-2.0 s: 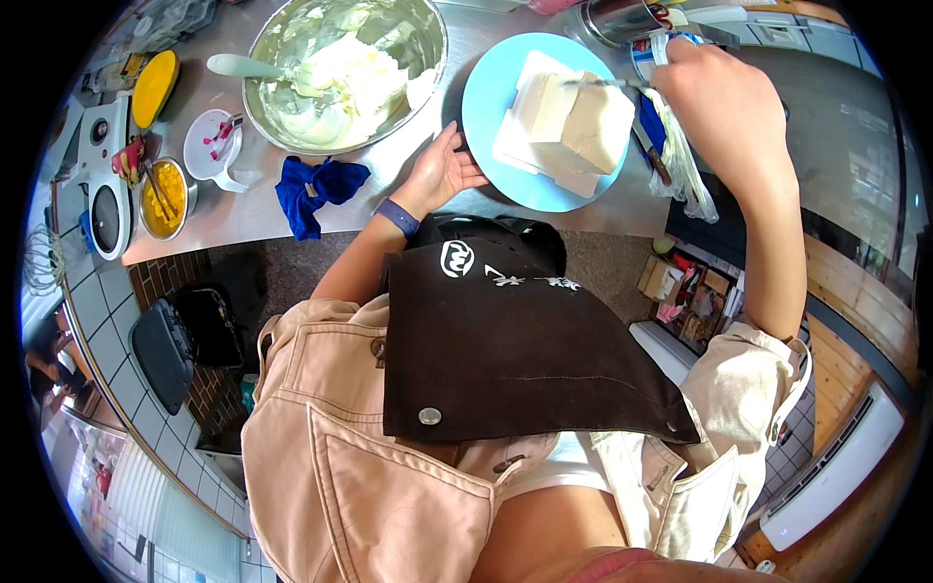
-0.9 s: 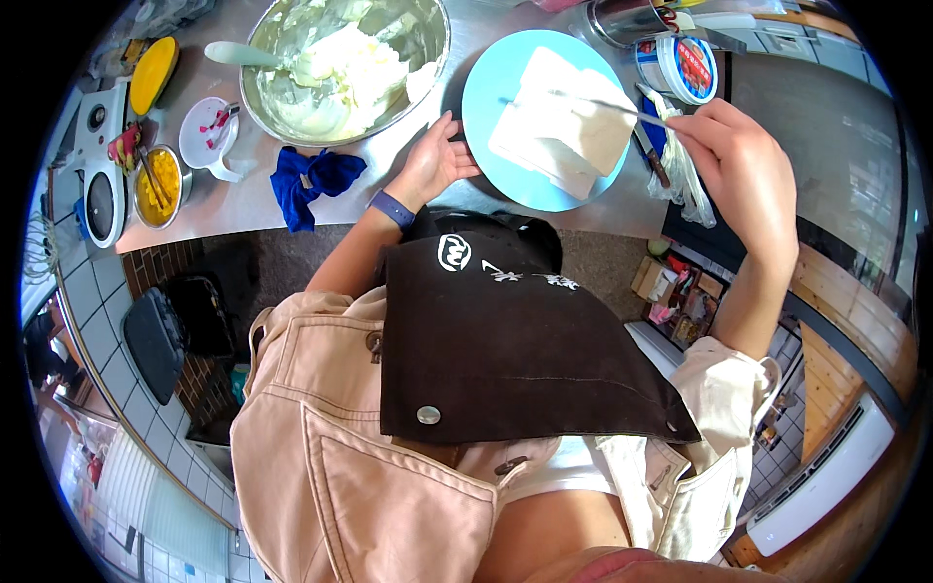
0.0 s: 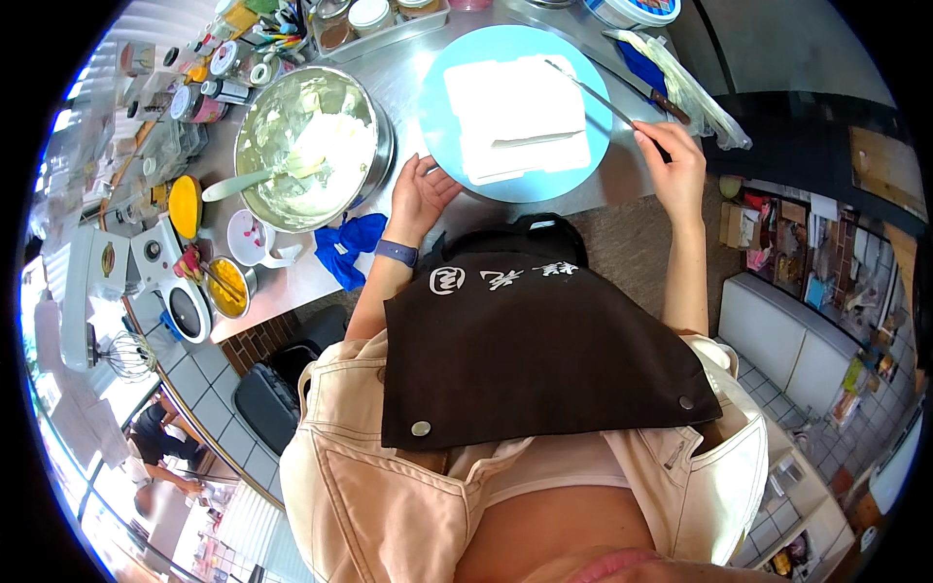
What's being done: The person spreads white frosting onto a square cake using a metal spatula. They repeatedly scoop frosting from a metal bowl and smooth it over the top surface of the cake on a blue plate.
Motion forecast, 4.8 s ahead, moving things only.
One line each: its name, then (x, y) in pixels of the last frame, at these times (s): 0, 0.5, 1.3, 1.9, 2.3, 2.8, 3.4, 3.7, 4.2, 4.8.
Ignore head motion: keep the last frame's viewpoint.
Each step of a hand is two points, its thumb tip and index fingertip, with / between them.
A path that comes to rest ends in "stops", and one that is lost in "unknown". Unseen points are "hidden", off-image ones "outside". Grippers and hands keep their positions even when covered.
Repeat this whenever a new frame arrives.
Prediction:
metal icing spatula: (609, 106) (595, 103) (577, 101) (581, 85) (573, 102) (565, 119) (575, 99) (583, 119) (521, 86) (503, 80)
square white frosted cake on its board: (520, 109) (516, 110) (513, 106) (510, 107) (507, 106) (511, 103) (512, 101) (512, 100) (522, 100) (533, 93)
right hand: (639, 136)/(639, 124) (626, 136)/(625, 125) (610, 134)/(609, 119) (612, 115)/(611, 101) (608, 131)/(606, 117) (603, 139)/(600, 123) (607, 127)/(605, 111) (617, 153)/(615, 137) (587, 70)/(574, 65) (529, 29)/(523, 31)

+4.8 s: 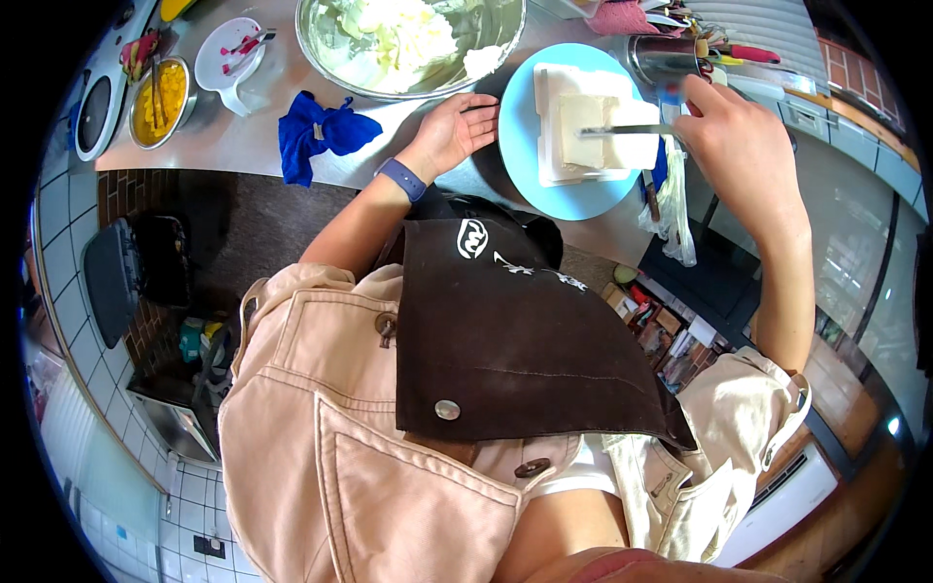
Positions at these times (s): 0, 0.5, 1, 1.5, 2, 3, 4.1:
metal icing spatula: (649, 130) (651, 111) (641, 123) (630, 124) (633, 109) (627, 134) (629, 193)
right hand: (704, 128)/(701, 125) (712, 123)/(706, 117) (699, 130)/(695, 130) (679, 124)/(676, 123) (685, 120)/(681, 120) (677, 152)/(675, 148) (680, 202)/(678, 200)

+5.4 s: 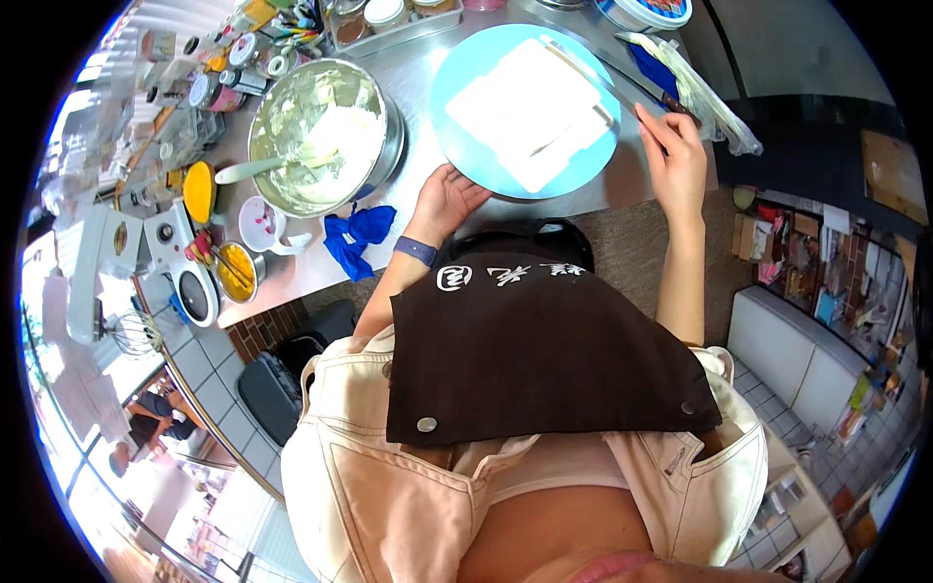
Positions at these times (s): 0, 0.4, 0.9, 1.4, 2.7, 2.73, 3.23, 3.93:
metal icing spatula: (612, 87) (609, 96) (609, 94) (565, 152) (626, 110) (628, 106) (561, 155) (610, 142)
left hand: (450, 161)/(474, 161) (429, 157)/(448, 156) (428, 156)/(444, 156) (433, 160)/(452, 157) (448, 163)/(472, 159) (448, 163)/(473, 159) (464, 159)/(493, 162) (428, 154)/(454, 148)
right hand: (646, 129)/(641, 106) (642, 134)/(634, 113) (639, 137)/(634, 118) (606, 180)/(599, 159) (642, 157)/(639, 136) (646, 152)/(644, 132) (598, 189)/(589, 169) (619, 185)/(619, 163)

